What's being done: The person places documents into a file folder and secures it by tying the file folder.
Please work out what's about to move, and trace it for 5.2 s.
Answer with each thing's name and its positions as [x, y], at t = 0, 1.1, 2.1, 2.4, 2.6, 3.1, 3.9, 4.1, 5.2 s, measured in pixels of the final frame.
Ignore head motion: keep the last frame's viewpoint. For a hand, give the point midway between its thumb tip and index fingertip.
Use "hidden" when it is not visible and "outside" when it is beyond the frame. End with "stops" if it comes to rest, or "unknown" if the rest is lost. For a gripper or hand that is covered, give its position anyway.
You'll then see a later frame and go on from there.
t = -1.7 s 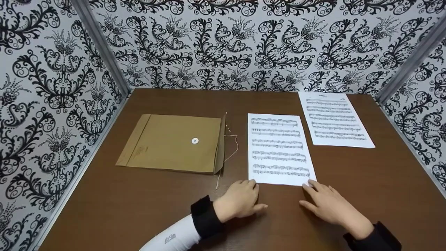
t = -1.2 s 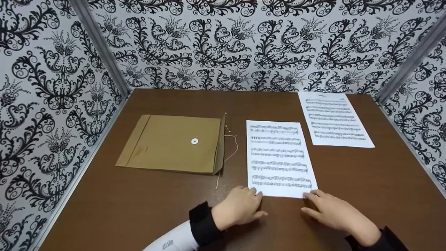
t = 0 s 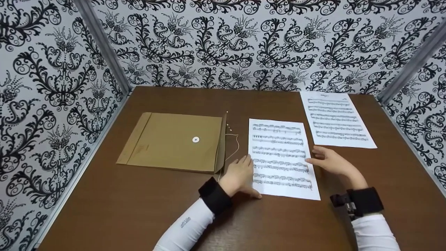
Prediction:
white sheet of music: [280, 156] [280, 157] [281, 158] [282, 158] [282, 158] [282, 158] [283, 152] [284, 149] [288, 140]
left hand: [257, 179] [257, 180] [257, 180] [257, 180] [257, 179] [257, 179] [256, 180] [255, 178] [256, 157]

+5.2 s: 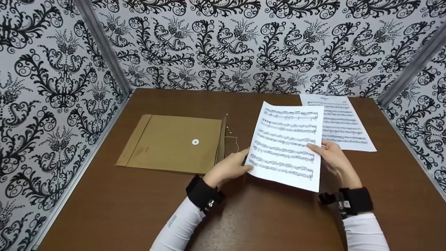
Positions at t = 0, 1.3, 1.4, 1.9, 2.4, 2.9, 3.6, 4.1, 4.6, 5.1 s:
white sheet of music: [287, 143] [278, 139] [278, 140] [274, 143] [272, 148] [272, 154] [275, 150] [277, 139] [276, 135] [273, 135]
left hand: [256, 159] [238, 149] [237, 149] [230, 150] [228, 153] [228, 155] [230, 146] [232, 135] [244, 142] [242, 138]
right hand: [307, 145] [311, 139] [312, 139] [316, 138] [316, 142] [311, 149] [313, 149] [318, 144] [318, 142] [313, 143]

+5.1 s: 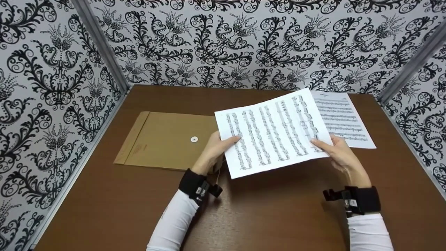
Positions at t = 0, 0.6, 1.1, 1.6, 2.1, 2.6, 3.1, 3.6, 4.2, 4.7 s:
white sheet of music: [272, 132] [268, 137] [270, 147] [271, 149] [271, 149] [271, 141] [266, 138] [264, 140] [262, 144] [259, 141]
left hand: [241, 136] [235, 136] [237, 141] [239, 143] [238, 143] [228, 138] [217, 141] [220, 151] [220, 154] [219, 155]
right hand: [313, 141] [307, 148] [309, 145] [304, 147] [301, 147] [300, 141] [297, 136] [294, 137] [290, 139] [288, 138]

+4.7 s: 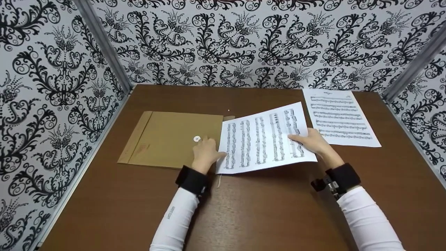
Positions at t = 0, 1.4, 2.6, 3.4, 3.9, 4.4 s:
white sheet of music: [262, 140] [260, 135] [262, 136] [251, 139] [243, 140] [233, 140]
left hand: [222, 154] [216, 149] stops
right hand: [290, 137] [288, 135] [288, 138] [281, 140] [272, 139] [262, 138]

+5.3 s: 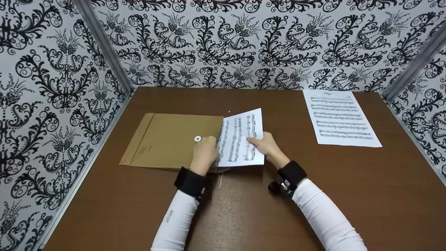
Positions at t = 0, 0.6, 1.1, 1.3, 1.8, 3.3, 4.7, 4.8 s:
right hand: [249, 138] [243, 139] [243, 137] [245, 136] [253, 136] [241, 141] [232, 143] [231, 143]

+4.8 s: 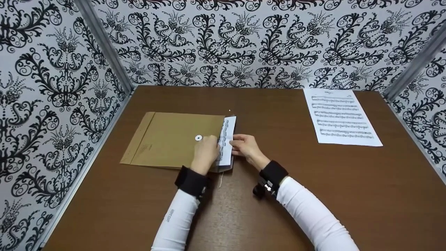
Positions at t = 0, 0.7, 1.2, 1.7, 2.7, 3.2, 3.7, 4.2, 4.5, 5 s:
right hand: [232, 142] [226, 143] [226, 145] [223, 144] [220, 145] [219, 144] [218, 145] [218, 146] [220, 147] [227, 150]

